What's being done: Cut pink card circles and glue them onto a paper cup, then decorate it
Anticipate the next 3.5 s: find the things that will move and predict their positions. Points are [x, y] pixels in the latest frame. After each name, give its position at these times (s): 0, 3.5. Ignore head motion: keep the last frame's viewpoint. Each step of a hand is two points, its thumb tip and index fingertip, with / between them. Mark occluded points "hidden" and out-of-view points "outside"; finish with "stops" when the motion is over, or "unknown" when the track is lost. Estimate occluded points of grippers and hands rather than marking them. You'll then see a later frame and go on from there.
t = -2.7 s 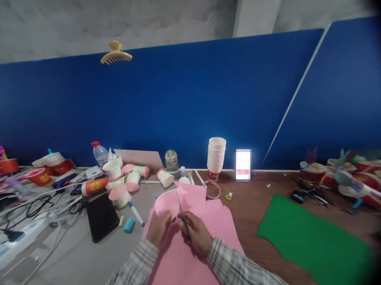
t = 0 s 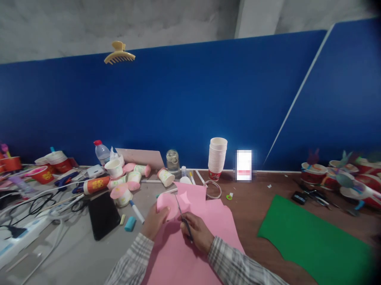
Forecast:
pink card circle: [168, 206] [174, 220]
left hand: [169, 207]/[167, 211] [177, 229]/[180, 215]

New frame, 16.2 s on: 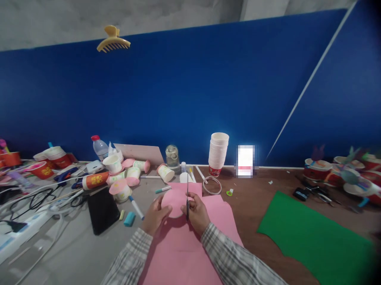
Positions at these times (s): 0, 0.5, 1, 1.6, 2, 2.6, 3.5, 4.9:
pink card circle: [174, 203] [170, 203] [167, 201] [167, 201] [166, 201] [166, 201] [165, 201] hidden
black-handled scissors: [188, 201] [184, 205] [182, 210] stops
right hand: [180, 207]/[184, 195] [175, 210]/[181, 197] [175, 215]/[177, 206] [175, 216]/[175, 211] stops

